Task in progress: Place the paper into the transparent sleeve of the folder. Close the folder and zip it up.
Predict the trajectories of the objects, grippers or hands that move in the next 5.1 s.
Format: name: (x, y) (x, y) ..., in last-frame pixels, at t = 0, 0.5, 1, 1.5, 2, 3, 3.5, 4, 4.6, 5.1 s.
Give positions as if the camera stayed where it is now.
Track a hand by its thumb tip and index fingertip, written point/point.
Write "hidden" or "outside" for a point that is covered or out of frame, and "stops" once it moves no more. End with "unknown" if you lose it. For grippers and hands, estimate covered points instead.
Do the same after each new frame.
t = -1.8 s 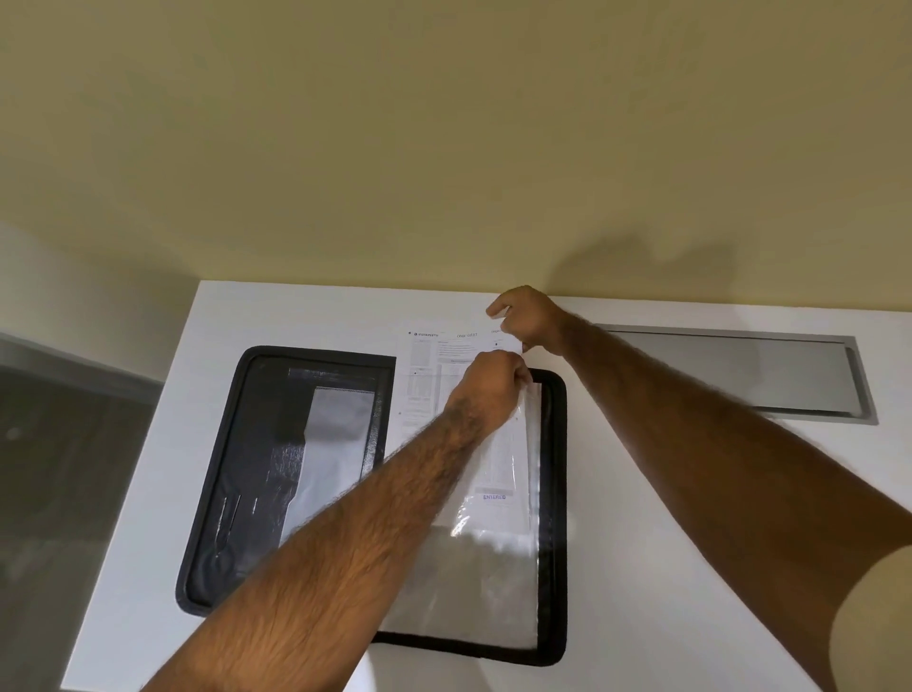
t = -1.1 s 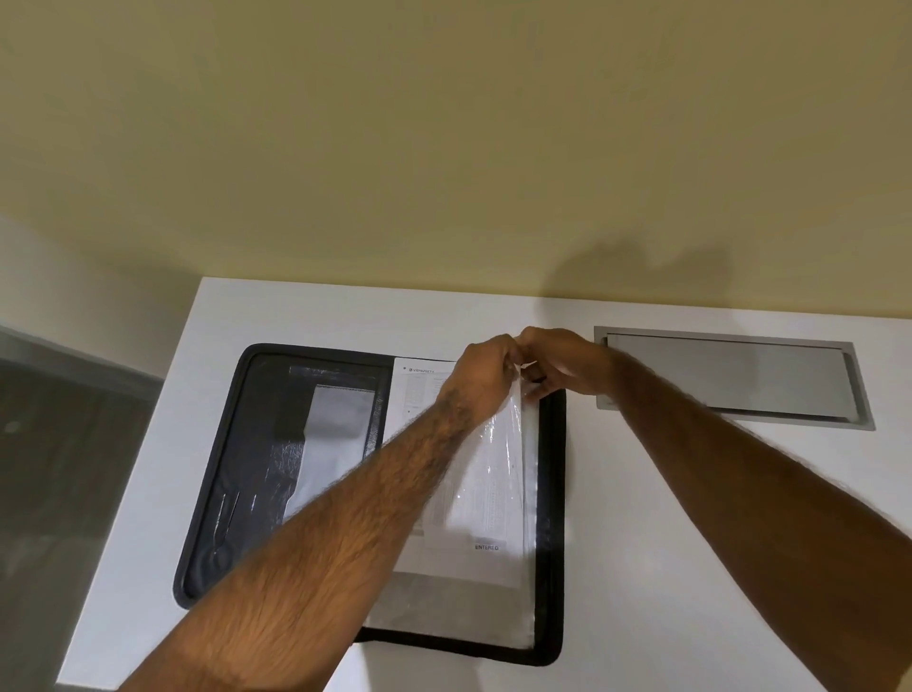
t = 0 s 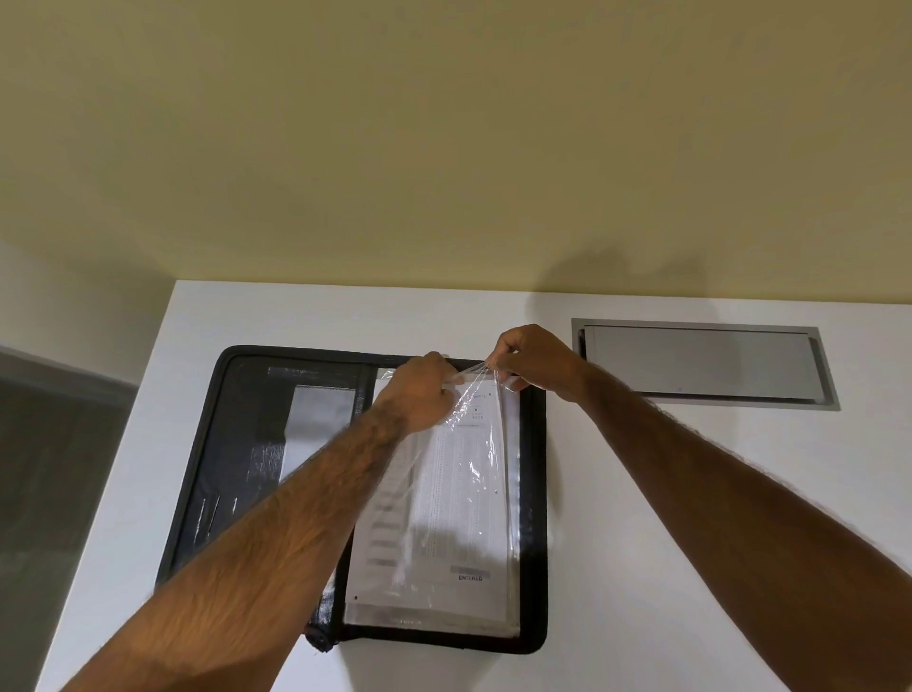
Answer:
white printed paper sheet: (435, 497) (432, 510) (419, 533) (419, 533) (419, 533) (419, 533) hidden hidden hidden hidden
black zip folder with blue stripe: (356, 492) (355, 494) (354, 495) (349, 498) (354, 492) (371, 562) (449, 475) (466, 474) (463, 470) (462, 467)
left hand: (440, 393)/(455, 385) (433, 398)/(455, 379) (366, 461)/(350, 421) (193, 575)/(168, 571) (154, 527)/(155, 522) (183, 610)/(301, 549) (338, 600)/(363, 570) (342, 610)/(351, 622) (339, 612)/(356, 614) (332, 602)/(342, 613)
right hand: (502, 370)/(503, 374) (497, 367)/(501, 372) (523, 390)/(520, 391) (531, 559)/(541, 538) (554, 539)/(546, 516) (411, 514)/(405, 520) (510, 493)/(482, 505) (562, 534)/(554, 544) (341, 622)/(348, 624) (366, 602)/(370, 609)

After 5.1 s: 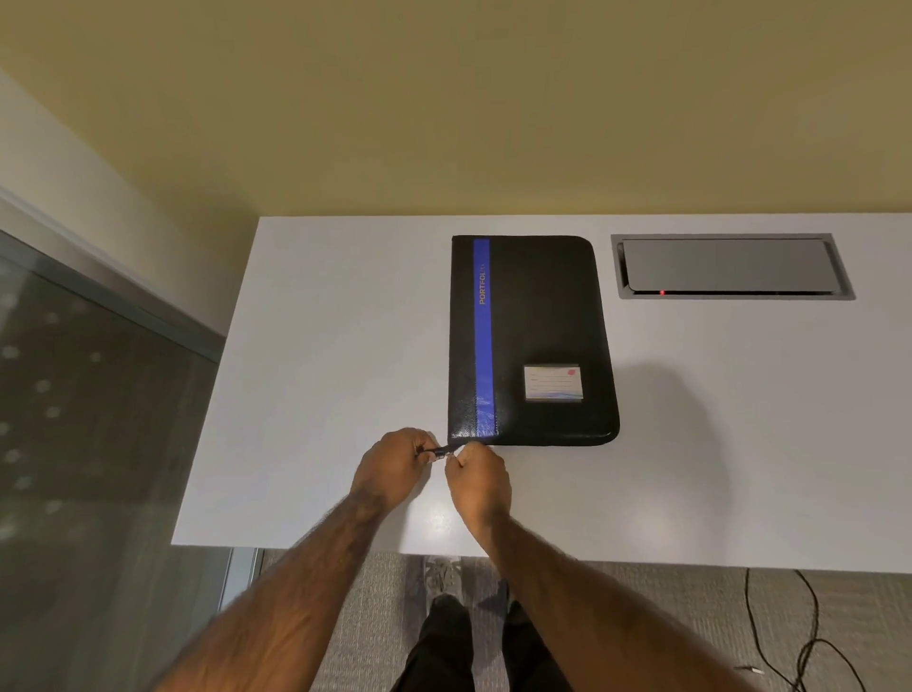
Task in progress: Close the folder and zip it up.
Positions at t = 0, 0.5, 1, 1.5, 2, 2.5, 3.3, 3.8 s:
left hand: (425, 452)/(434, 461) (416, 443)/(426, 455) (415, 447)/(420, 458) (406, 441)/(413, 449) (406, 437)/(414, 444) (614, 400)/(609, 393) (618, 406)/(617, 391) (621, 412)/(616, 396)
right hand: (452, 456)/(454, 464) (472, 457)/(480, 455) (536, 455)/(545, 455) (610, 439)/(616, 449) (610, 420)/(621, 425) (608, 424)/(611, 434) (605, 422)/(607, 425) (605, 424)/(602, 430)

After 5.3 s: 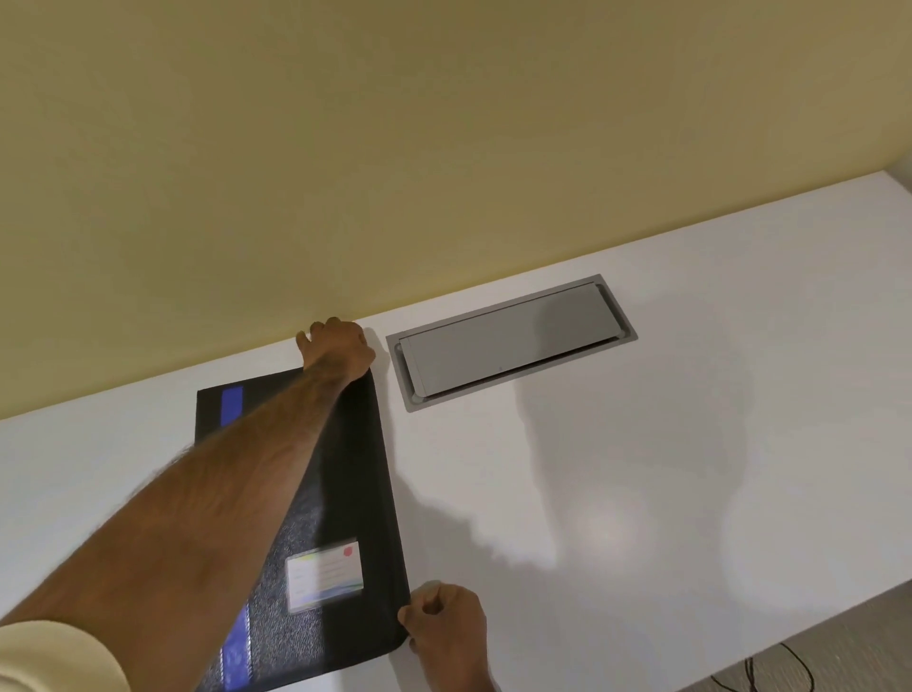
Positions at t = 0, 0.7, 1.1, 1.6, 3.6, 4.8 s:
black zip folder with blue stripe: (311, 514) (293, 510) (298, 495) (303, 493) (299, 508) (320, 468)
left hand: (356, 350)/(353, 348) (368, 455)/(393, 434) (373, 421)/(379, 414) (369, 418)/(371, 414) (268, 500)/(263, 449) (225, 498)/(234, 491)
right hand: (407, 606)/(404, 620) (409, 400)/(393, 397) (375, 343)/(351, 341) (361, 351)/(358, 359) (335, 405)/(334, 386) (417, 463)/(411, 458)

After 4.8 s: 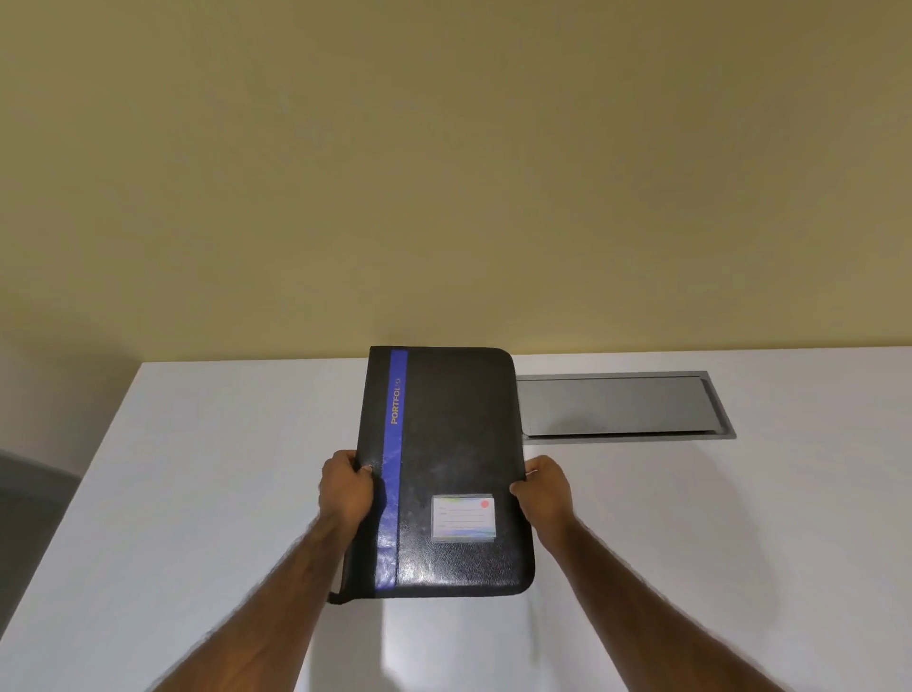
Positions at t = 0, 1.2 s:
right hand: (521, 489)/(518, 482) (508, 468)/(510, 468)

